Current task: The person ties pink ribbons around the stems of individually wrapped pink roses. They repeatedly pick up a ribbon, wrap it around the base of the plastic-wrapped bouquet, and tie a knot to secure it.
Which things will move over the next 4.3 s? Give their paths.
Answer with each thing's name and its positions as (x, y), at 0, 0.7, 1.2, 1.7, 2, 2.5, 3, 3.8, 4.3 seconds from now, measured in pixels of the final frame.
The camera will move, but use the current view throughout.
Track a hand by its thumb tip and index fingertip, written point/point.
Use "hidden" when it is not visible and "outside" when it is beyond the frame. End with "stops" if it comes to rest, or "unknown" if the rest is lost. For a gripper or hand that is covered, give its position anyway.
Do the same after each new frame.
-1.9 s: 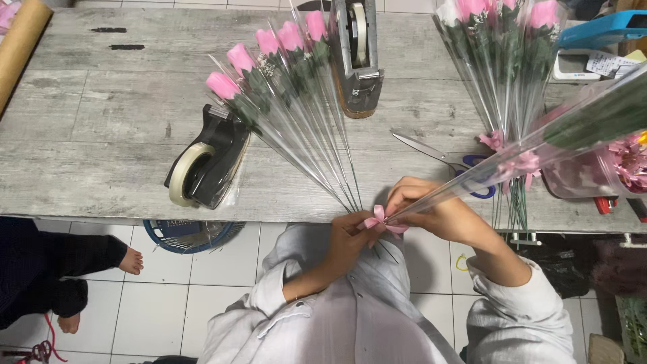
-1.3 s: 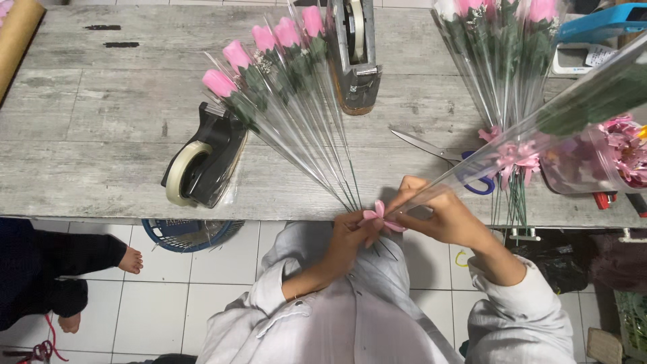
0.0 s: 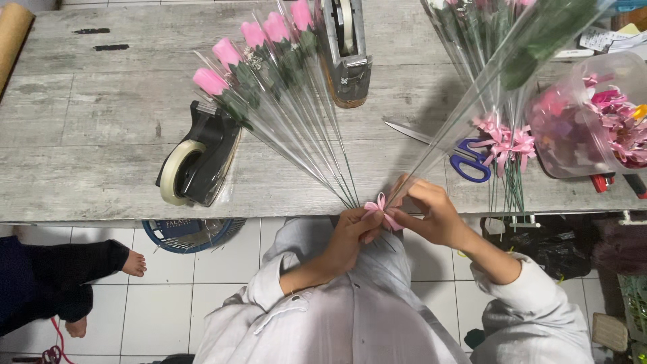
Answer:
pink rose in clear plastic sleeve: (490, 91) (486, 88) (528, 109) (515, 101) (550, 146) (535, 96) (546, 54) (525, 65) (525, 65)
pink rose in clear plastic sleeve: (268, 140) (268, 140) (268, 140) (268, 140) (268, 140) (268, 140) (268, 140) (263, 137) (308, 66)
pink ribbon bow: (379, 210) (378, 205) (382, 204) (388, 211) (395, 211) (426, 218) (534, 139) hidden hidden
left hand: (382, 209)/(384, 226) (380, 206)/(380, 223) (388, 208)/(379, 229) (396, 213)/(407, 220) (400, 214)/(411, 235) (424, 226)/(430, 230) (339, 176)/(317, 169) (314, 185)/(307, 191) (374, 193)/(366, 187)
right hand: (384, 213)/(388, 210) (394, 210)/(387, 206) (397, 215)/(393, 209) (397, 218)/(398, 218) (404, 218)/(406, 220) (433, 218)/(432, 220) (541, 138)/(542, 130) (434, 174)/(436, 165) (382, 240)/(382, 238)

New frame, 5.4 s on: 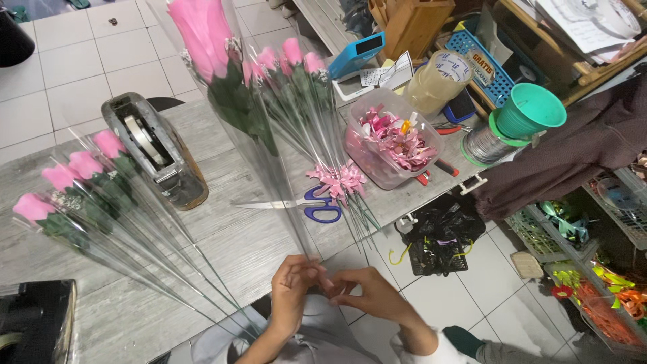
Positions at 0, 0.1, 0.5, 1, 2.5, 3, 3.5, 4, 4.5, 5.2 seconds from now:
pink rose in clear plastic sleeve: (268, 167) (269, 152) (266, 142) (289, 173) (265, 164) (270, 165) (257, 151) (268, 154) (278, 152) (286, 151)
left hand: (316, 271)/(315, 264) (315, 269)/(310, 263) (289, 258)/(293, 248) (281, 265)/(287, 256) (273, 261)/(266, 255) (279, 262)/(271, 252) (279, 262)/(275, 248) (281, 266)/(275, 254) (285, 267)/(280, 254) (287, 267)/(286, 253)
right hand: (328, 303)/(332, 296) (362, 275)/(354, 257) (401, 127)/(397, 121) (424, 106)/(423, 105) (396, 99)/(388, 97) (379, 123)/(374, 120) (408, 145)/(400, 150) (403, 128)/(406, 131) (432, 129)/(430, 130) (395, 103)/(386, 103)

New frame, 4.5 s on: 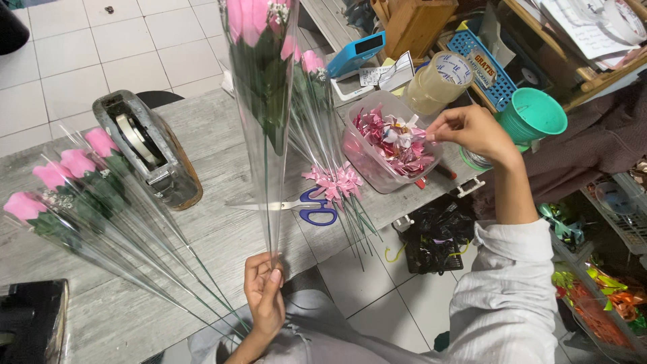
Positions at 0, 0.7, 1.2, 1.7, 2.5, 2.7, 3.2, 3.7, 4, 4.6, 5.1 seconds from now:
pink rose in clear plastic sleeve: (270, 157) (279, 156) (296, 162) (295, 161) (298, 164) (298, 164) (295, 163) (291, 161) (296, 160) (237, 127) (206, 173)
pink ribbon bow: hidden hidden hidden hidden hidden hidden hidden hidden (411, 101) (319, 254) (256, 304)
left hand: (276, 273)/(272, 259) (278, 273)/(278, 259) (277, 272)/(275, 259) (278, 270)/(277, 259) (279, 274)/(279, 260) (279, 274)/(277, 259) (277, 274)/(276, 260) (274, 275)/(275, 260) (285, 273)/(276, 271) (294, 286)/(287, 273) (246, 307)/(245, 302)
right hand: (429, 135)/(427, 136) (392, 107)/(383, 106) (371, 128)/(367, 131) (407, 126)/(408, 124) (417, 127)/(428, 132) (415, 129)/(416, 130) (397, 130)/(383, 109) (381, 126)/(380, 131) (414, 113)/(411, 107) (323, 262)/(321, 257) (256, 309)/(252, 303)

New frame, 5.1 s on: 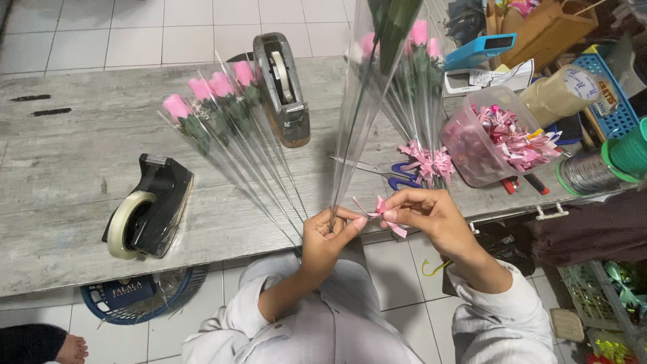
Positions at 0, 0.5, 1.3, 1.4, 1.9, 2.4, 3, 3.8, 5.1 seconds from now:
pink rose in clear plastic sleeve: (369, 96) (385, 103) (368, 94) (375, 96) (382, 90) (408, 96) (435, 108) (475, 133) (423, 102)
pink ribbon bow: (385, 213) (366, 203) (361, 230) (358, 228) (345, 205) (328, 217) (331, 218) (327, 225) (327, 219)
left hand: (363, 221)/(361, 218) (353, 220)/(354, 219) (323, 211)/(330, 205) (325, 212)/(329, 207) (321, 213)/(330, 199) (333, 218)/(330, 212) (332, 220)/(327, 216) (336, 228)/(327, 230) (330, 217)/(322, 221)
right hand: (385, 218)/(381, 212) (364, 213)/(361, 204) (370, 225)/(364, 225) (367, 224)/(360, 224) (351, 207)/(350, 193) (333, 217)/(334, 213) (337, 219)/(340, 209) (338, 215)/(330, 217) (337, 229)/(333, 210)

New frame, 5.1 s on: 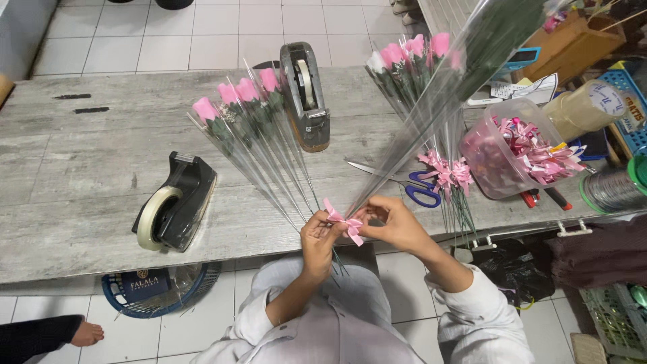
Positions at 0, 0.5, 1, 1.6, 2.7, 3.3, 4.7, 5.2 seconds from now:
pink rose in clear plastic sleeve: (445, 111) (465, 123) (459, 122) (459, 119) (398, 104) (407, 116) (400, 105) (447, 119)
pink ribbon bow: (345, 222) (346, 226) (346, 227) (345, 224) (352, 220) (355, 219) (350, 223) (359, 230)
left hand: (347, 221)/(340, 225) (349, 224)/(342, 227) (349, 224)/(341, 227) (347, 222)/(339, 226) (349, 222)/(348, 223) (351, 218)/(346, 227) (347, 223)/(347, 231) (357, 230)/(356, 232)
right hand: (354, 233)/(351, 214) (353, 235)/(343, 217) (349, 236)/(340, 223) (353, 227)/(350, 221) (356, 221)/(358, 222) (365, 231)/(367, 231) (356, 229)/(357, 222) (365, 230)/(357, 226)

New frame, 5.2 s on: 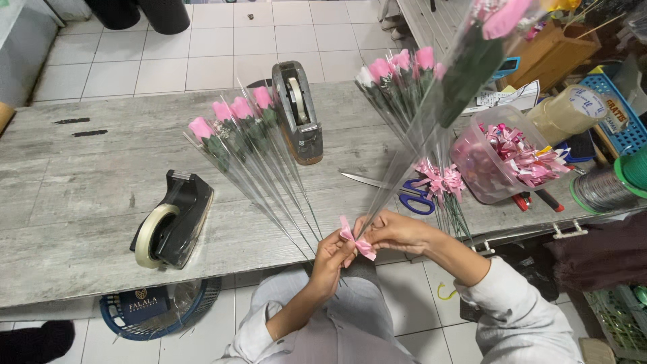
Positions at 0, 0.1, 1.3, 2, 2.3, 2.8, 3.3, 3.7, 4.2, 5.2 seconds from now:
pink rose in clear plastic sleeve: (435, 129) (422, 125) (458, 156) (450, 148) (433, 141) (415, 127) (389, 125) (390, 124) (415, 132) (454, 145)
pink ribbon bow: (356, 241) (355, 240) (361, 248) (359, 244) (359, 243) (350, 237) (349, 234) (346, 232) (354, 237) (373, 239)
left hand: (354, 240)/(354, 242) (354, 239)/(354, 242) (363, 248)/(365, 255) (359, 245)/(364, 250) (357, 245)/(361, 246) (349, 238)/(350, 248) (348, 234)/(350, 242) (346, 237)/(349, 238) (355, 240)/(359, 241) (373, 244)/(370, 243)
right hand: (361, 240)/(354, 237) (359, 241)/(352, 234) (364, 249)/(359, 246) (367, 242)/(363, 243) (365, 242)/(362, 242) (355, 239)/(355, 236) (351, 235)/(354, 238) (354, 239)/(351, 240) (353, 244)/(355, 243) (370, 243)/(374, 249)

